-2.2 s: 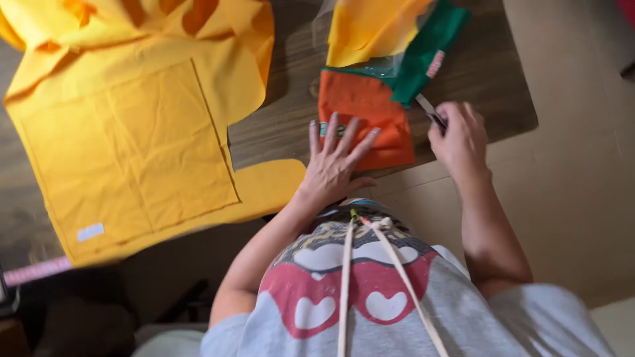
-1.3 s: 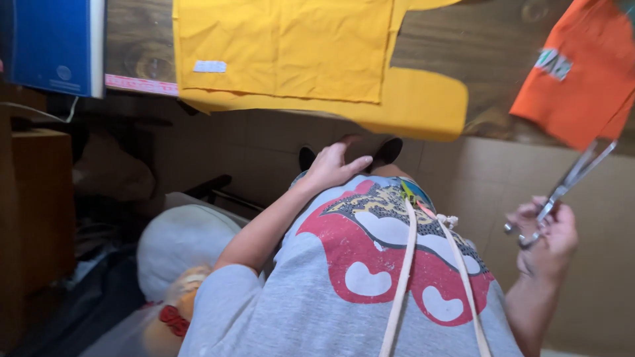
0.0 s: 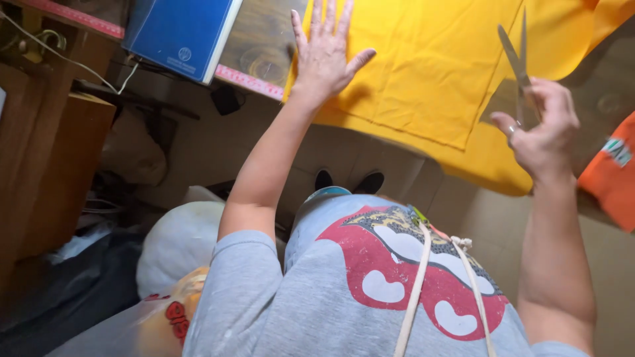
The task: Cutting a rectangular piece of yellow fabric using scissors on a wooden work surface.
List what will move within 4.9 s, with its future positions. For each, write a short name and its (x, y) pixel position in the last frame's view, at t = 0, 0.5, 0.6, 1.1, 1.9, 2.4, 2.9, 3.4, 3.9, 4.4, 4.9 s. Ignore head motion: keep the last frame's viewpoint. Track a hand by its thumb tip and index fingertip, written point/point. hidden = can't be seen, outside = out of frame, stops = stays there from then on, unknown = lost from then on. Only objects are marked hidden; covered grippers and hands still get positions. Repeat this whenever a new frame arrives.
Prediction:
metal scissors: (522, 79) outside outside (540, 19) (524, 198) (469, 186) (402, 151) (394, 142) (373, 126) (368, 121) (392, 137)
large yellow fabric sheet: (546, 35) (546, 35) (546, 35) (546, 35) (546, 35) (546, 35) (492, 68) (497, 62) (499, 60) (498, 60) (490, 59)
left hand: (375, 50)/(349, 0) (389, 30)/outside (389, 27)/outside (379, 46)/(362, 3) (401, 172)/(396, 157) (294, 125)/(280, 124) (284, 107)/(285, 114) (294, 106)/(300, 104) (295, 104)/(302, 103) (295, 103)/(301, 104) (288, 106)/(291, 110)
right hand: (492, 114)/(529, 94) (502, 30)/(538, 13) (502, 32)/(536, 14) (504, 49)/(542, 26) (537, 226)/(517, 206) (494, 215)/(472, 201) (416, 173)/(410, 170) (409, 159)/(401, 162) (381, 152)/(390, 148) (381, 149)/(391, 141) (408, 161)/(416, 155)

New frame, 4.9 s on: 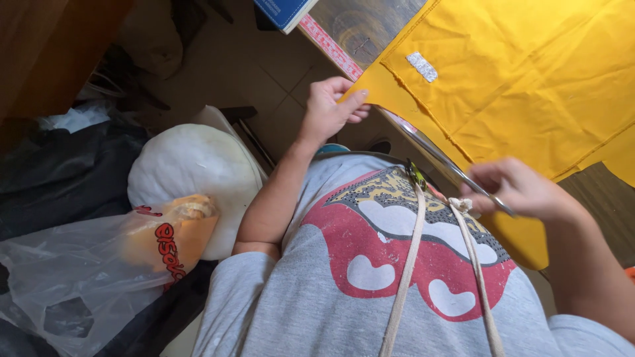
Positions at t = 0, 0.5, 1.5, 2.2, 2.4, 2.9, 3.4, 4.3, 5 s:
metal scissors: (458, 173) (587, 200) (581, 218) (569, 205) (573, 200) (574, 192) (495, 226) (629, 44) outside
yellow fabric rectangle with white label: (526, 69) (510, 100) (505, 113) (490, 114) (488, 114) (487, 105) (534, 64) stops
large yellow fabric sheet: (617, 149) outside stops
left hand: (367, 92)/(366, 94) (394, 57)/(384, 50) (422, 42)/(430, 18) (398, 59)/(405, 39) (397, 61)/(412, 42) (401, 57)/(410, 31) (378, 121)/(369, 119) (507, 102)/(513, 36) (497, 104)/(511, 30)
right hand: (465, 207)/(472, 201) (534, 184)/(567, 201) (566, 193)/(594, 204) (535, 188)/(565, 197) (536, 191)/(566, 194) (534, 186)/(562, 189) (478, 248)/(484, 217) (575, 80)/(620, 61) outside

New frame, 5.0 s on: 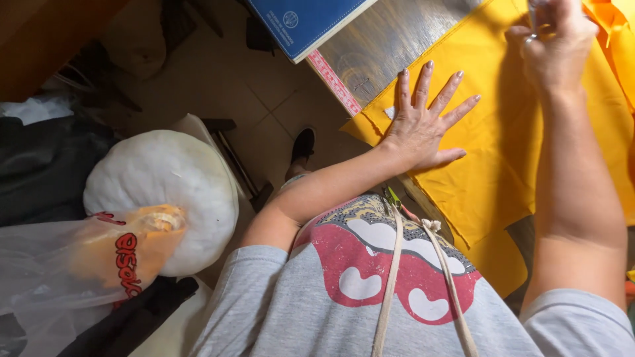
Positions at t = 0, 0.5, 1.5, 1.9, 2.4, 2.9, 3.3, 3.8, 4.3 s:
metal scissors: (536, 16) (525, 5) (453, 208) (465, 224) (453, 211) (458, 216) (453, 212) (449, 207) (447, 205)
large yellow fabric sheet: (613, 99) (613, 99) (613, 99) (613, 99) (613, 99) (613, 99) (616, 234) (617, 215) (624, 212)
left hand: (466, 155)/(479, 97) (464, 154)/(475, 97) (382, 165)/(385, 164) (399, 174)/(401, 172) (405, 178)/(408, 167) (379, 146)/(374, 141) (387, 142)/(384, 141) (413, 169)/(414, 173) (411, 168)/(413, 174)
right hand: (519, 28)/(539, 5) (529, 3)/(540, 7) (475, 246)/(463, 234) (483, 258)/(469, 248) (459, 238)/(456, 238) (461, 244)/(459, 244) (456, 243)/(456, 243) (455, 240)/(458, 241) (448, 237)/(461, 239)

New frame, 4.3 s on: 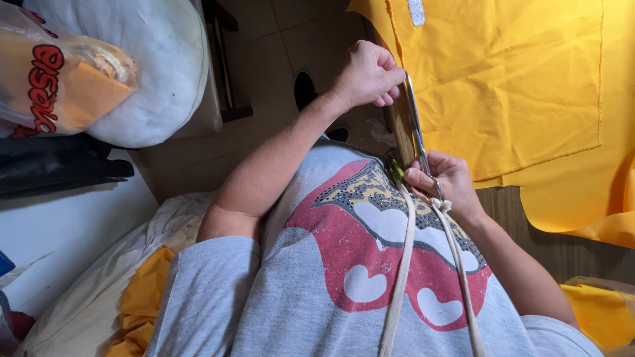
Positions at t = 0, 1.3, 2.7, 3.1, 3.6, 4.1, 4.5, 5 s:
metal scissors: (418, 135) (419, 112) (411, 85) (410, 84) (404, 65) (398, 52) (397, 50) (397, 67)
large yellow fabric sheet: (615, 149) outside outside outside outside outside stops
left hand: (398, 76)/(397, 85) (397, 77)/(396, 87) (398, 79)/(393, 84) (398, 80)/(395, 83) (396, 82)/(395, 84) (393, 80)/(393, 83) (376, 39)/(374, 54) (366, 7)/(359, 21)
right hand: (404, 170)/(415, 179) (410, 147)/(420, 156) (397, 118)/(407, 126) (396, 112)/(407, 126) (392, 92)/(401, 111) (385, 80)/(398, 101) (383, 74)/(395, 98) (391, 98)/(393, 113)

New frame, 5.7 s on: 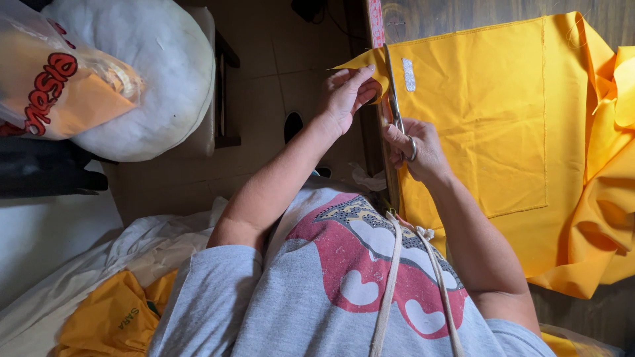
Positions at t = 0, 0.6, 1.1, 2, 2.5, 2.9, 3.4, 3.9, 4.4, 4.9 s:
metal scissors: (395, 104) (395, 97) (406, 115) (350, 196) (376, 159) (393, 182) (390, 194) (390, 201) (392, 203) (400, 213)
large yellow fabric sheet: (578, 149) (581, 152) outside stops
pointed yellow fabric scrap: (367, 63) (367, 62) (322, 3) outside stops
left hand: (372, 67)/(370, 72) (376, 65)/(371, 74) (335, 12)/(322, 12) (437, 173)/(444, 199) (430, 206)/(443, 231) (422, 219)/(437, 244) (418, 221)/(427, 246) (415, 220)/(426, 245) stops
right hand: (386, 126)/(394, 144) (379, 115)/(389, 132) (394, 146)/(400, 149) (346, 182)/(345, 180) (377, 131)/(365, 127) (398, 155)/(375, 149) (408, 172)/(384, 176) (409, 170)/(375, 176) (408, 171)/(375, 173) (409, 186)/(379, 185)

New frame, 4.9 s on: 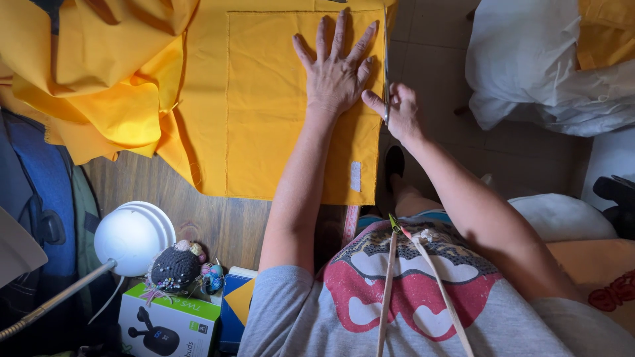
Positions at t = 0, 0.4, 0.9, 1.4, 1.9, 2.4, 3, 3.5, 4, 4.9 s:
metal scissors: (386, 69) (389, 64) (390, 59) (389, 54) (393, 52) outside outside outside outside hidden
yellow fabric rectangle with white label: (301, 107) (301, 107) (301, 107) (301, 107) (301, 107) (312, 112) (319, 93) (319, 95) (320, 93) (324, 128)
left hand: (375, 60)/(374, 24) (376, 60)/(375, 24) (375, 61)/(374, 25) (376, 62)/(374, 25) (373, 59)/(371, 24) (255, 50)/(223, 39) (256, 51)/(239, 39) (245, 48)/(222, 59) (242, 35)/(239, 49) unknown
right hand: (365, 95)/(394, 106) (370, 89)/(386, 101) (373, 81)/(395, 91) (373, 72)/(390, 83) (379, 74)/(397, 86) (409, 37)/(425, 8) (383, 19)/outside (385, 22)/outside (385, 20)/outside (384, 5)/(382, 10)

